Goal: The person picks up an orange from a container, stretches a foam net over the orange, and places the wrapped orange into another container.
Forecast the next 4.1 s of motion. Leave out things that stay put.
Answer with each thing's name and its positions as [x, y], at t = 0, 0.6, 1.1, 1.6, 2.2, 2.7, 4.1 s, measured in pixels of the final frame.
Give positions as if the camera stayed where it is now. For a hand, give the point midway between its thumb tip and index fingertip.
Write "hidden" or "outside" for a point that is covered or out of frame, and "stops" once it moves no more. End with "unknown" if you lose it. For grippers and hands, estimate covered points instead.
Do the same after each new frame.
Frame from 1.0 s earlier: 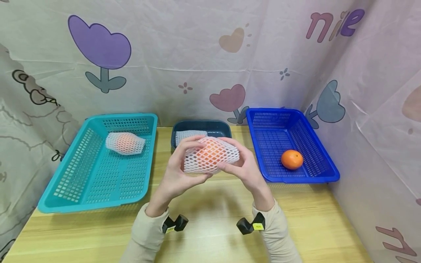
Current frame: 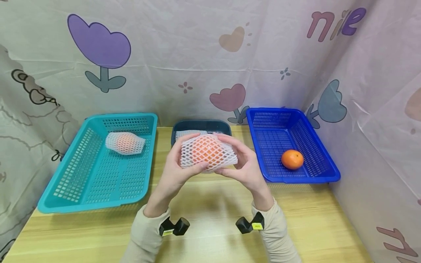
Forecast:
left hand: [198, 150] [199, 156] [200, 160] [197, 149] [199, 149] [199, 156] [199, 150]
right hand: [214, 155] [219, 146] [214, 153] [218, 154] [214, 160] [223, 147] [213, 156]

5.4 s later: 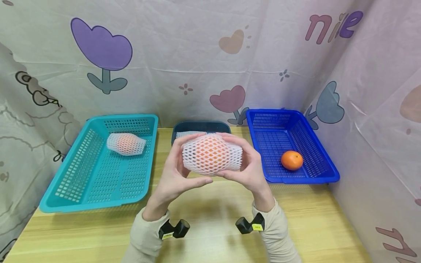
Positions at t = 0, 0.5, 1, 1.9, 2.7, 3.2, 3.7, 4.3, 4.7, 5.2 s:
left hand: [200, 158] [198, 149] [199, 150] [198, 156] [197, 152] [198, 151] [198, 157] [198, 157] [196, 152] [188, 146]

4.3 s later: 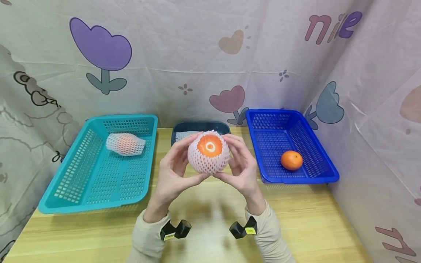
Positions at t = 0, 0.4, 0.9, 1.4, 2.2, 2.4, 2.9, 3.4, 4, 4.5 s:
orange wrapped in white foam net: [209, 153] [208, 152] [204, 153] [206, 150] [209, 144] [209, 144] [209, 143] [207, 143] [206, 145] [208, 148]
left hand: [198, 158] [196, 153] [188, 146] [182, 144] [185, 140] [186, 140] [195, 147] [195, 148] [193, 149] [193, 154]
right hand: [214, 157] [219, 152] [218, 155] [216, 154] [220, 144] [220, 143] [221, 141] [217, 146] [218, 149] [219, 152]

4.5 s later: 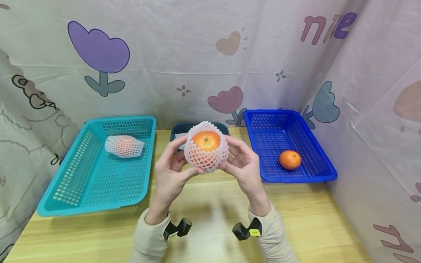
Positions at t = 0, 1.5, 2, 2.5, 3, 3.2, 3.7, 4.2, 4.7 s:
orange wrapped in white foam net: [207, 148] [205, 152] [211, 163] [210, 159] [204, 161] [199, 163] [156, 154] [112, 157] [112, 164]
left hand: [192, 153] [196, 156] [205, 170] [201, 163] [192, 167] [185, 167] [142, 155] [99, 152] [101, 157]
right hand: [217, 152] [220, 149] [210, 160] [210, 156] [205, 157] [199, 158] [156, 149] [110, 146] [116, 150]

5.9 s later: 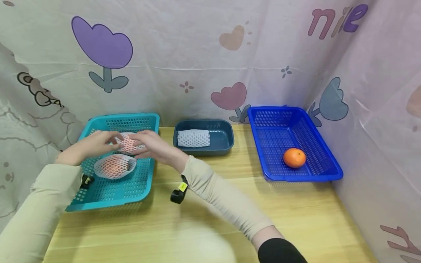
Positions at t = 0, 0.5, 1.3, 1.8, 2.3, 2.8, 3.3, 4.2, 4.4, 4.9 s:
bare orange: [295, 158] [295, 158] [295, 158] [296, 157] [295, 157] [297, 156] [308, 145] [266, 137] [244, 142] [212, 164]
left hand: [116, 145] [177, 143] [283, 150] [299, 151] [293, 159] [294, 157] [307, 140] [264, 132] [240, 141] [206, 168]
right hand: [124, 135] [184, 129] [289, 136] [303, 152] [296, 158] [295, 157] [306, 144] [266, 136] [244, 143] [210, 164]

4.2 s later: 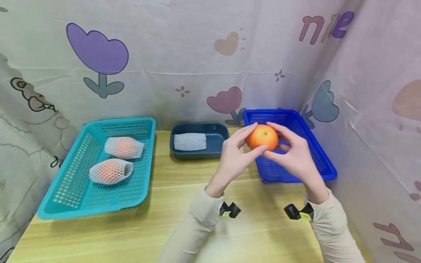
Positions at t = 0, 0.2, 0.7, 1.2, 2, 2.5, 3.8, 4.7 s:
bare orange: [262, 139] [241, 144] [210, 166] [205, 176] [204, 180] [204, 181] stops
empty white foam net: [190, 142] [190, 142] [190, 142] [190, 142] [190, 142] [190, 142] [190, 142] [185, 121]
left hand: [260, 134] [238, 143] [204, 171] [196, 181] [198, 180] [200, 181] [201, 182] [191, 174]
right hand: [262, 138] [241, 145] [208, 167] [202, 177] [201, 180] [207, 170] [194, 143] [193, 122]

